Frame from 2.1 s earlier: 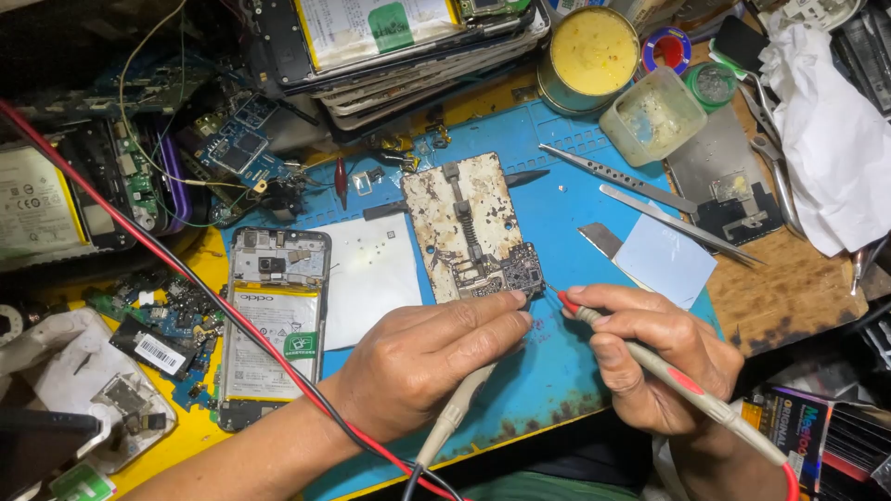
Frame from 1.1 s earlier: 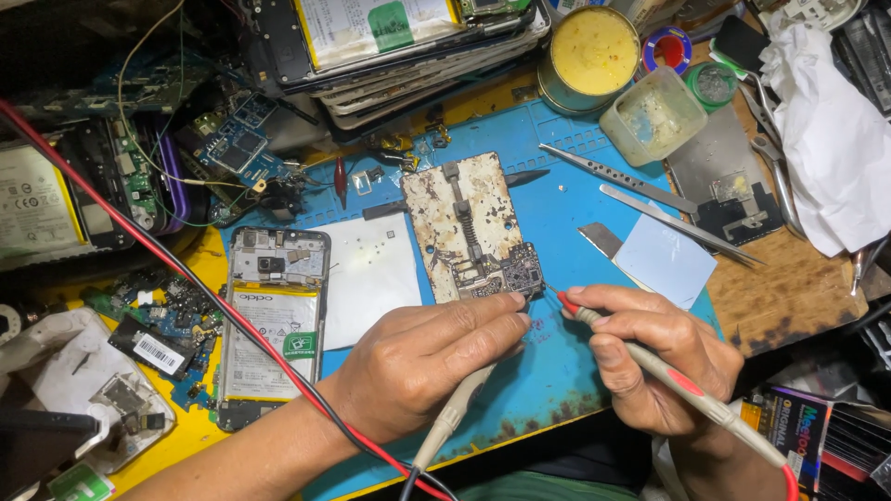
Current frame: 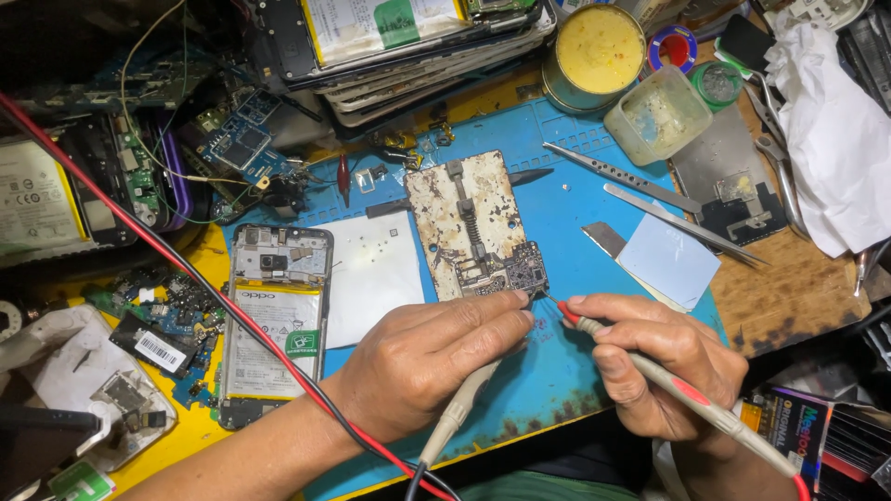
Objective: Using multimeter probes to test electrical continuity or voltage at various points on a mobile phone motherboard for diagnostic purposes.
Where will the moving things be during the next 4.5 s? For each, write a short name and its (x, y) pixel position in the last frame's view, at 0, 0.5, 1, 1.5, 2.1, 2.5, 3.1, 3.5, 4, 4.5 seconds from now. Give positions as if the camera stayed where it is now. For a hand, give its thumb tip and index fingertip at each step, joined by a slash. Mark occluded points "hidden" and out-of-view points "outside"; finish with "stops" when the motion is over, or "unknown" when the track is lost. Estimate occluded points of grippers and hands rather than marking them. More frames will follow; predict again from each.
red multimeter probe: (678, 387) (675, 394) (675, 394) (675, 390) (677, 390) (680, 393) (658, 396) (681, 393) (673, 393) (672, 392)
black multimeter probe: (468, 388) (460, 376) (461, 372) (462, 370) (463, 373) (398, 379) (400, 361) stops
left hand: (503, 353)/(526, 321) (511, 341)/(525, 310) (514, 339)/(524, 310) (512, 338)/(525, 309) (515, 340)/(525, 314) (471, 342)/(474, 315) (456, 327)/(465, 305) stops
right hand: (606, 354)/(609, 334) (604, 359)/(602, 341) (601, 358)/(603, 341) (604, 356)/(607, 336) (604, 359)/(606, 335) (611, 360)/(609, 340) (590, 358)/(592, 341) (617, 358)/(629, 337) (608, 361)/(616, 335) (605, 356)/(609, 333)

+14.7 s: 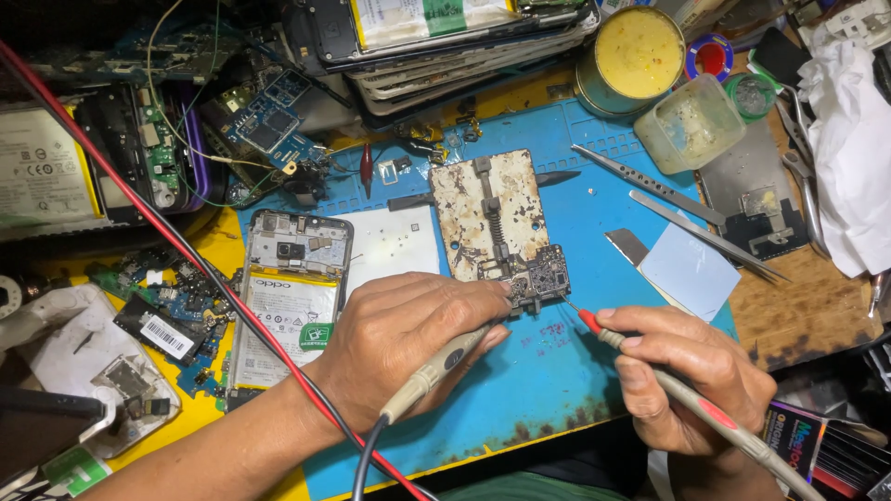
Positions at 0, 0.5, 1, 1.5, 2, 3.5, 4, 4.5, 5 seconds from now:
black multimeter probe: (441, 363) (441, 365) (435, 362) (436, 361) (442, 370) (477, 392) (495, 382) stops
left hand: (501, 332)/(507, 303) (500, 328)/(507, 303) (492, 329)/(498, 306) (491, 329)/(497, 306) (501, 331)/(505, 306) (541, 353)/(546, 328) (531, 350)/(554, 325) (535, 348)/(555, 321) (538, 337)/(555, 322)

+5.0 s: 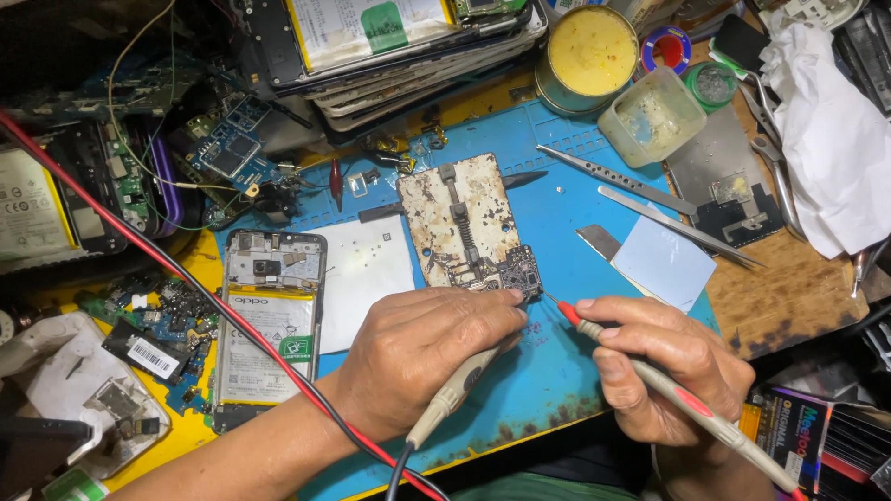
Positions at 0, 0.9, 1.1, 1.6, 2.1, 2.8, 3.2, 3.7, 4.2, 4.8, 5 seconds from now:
red multimeter probe: (678, 395) (677, 395) (677, 395) (676, 394) (677, 394) (668, 384) (655, 372) (659, 375) (660, 377) (677, 402) (675, 400)
right hand: (607, 354)/(613, 336) (606, 353)/(612, 335) (605, 353)/(611, 335) (604, 355)/(610, 334) (606, 353)/(612, 335) (592, 342)/(606, 332) (590, 341)/(594, 319) (596, 340)/(599, 321) (594, 341)/(599, 323) (612, 364)/(610, 347) (612, 361)/(610, 347)

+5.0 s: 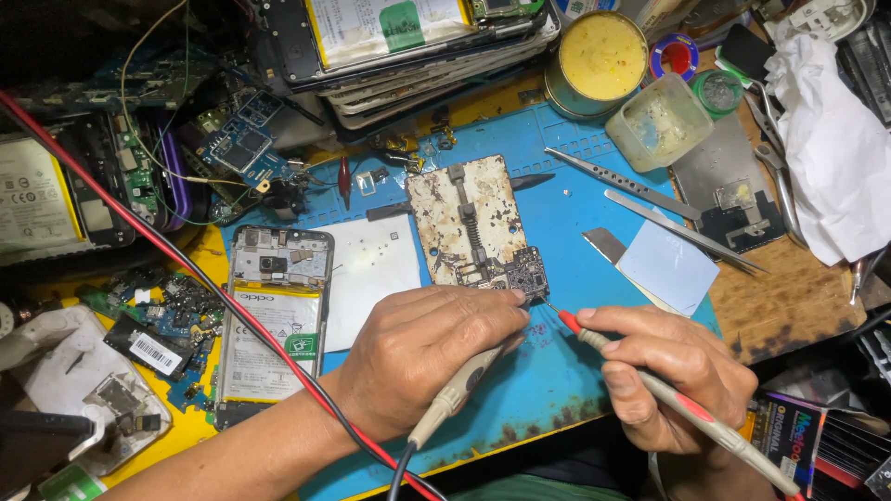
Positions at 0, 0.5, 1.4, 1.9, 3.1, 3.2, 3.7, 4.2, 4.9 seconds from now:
black multimeter probe: (464, 379) (465, 380) (453, 373) (452, 371) (451, 361) stops
left hand: (508, 338)/(521, 322) (510, 337)/(520, 320) (499, 331)/(509, 314) (497, 329)/(510, 311) (504, 319)/(510, 302) stops

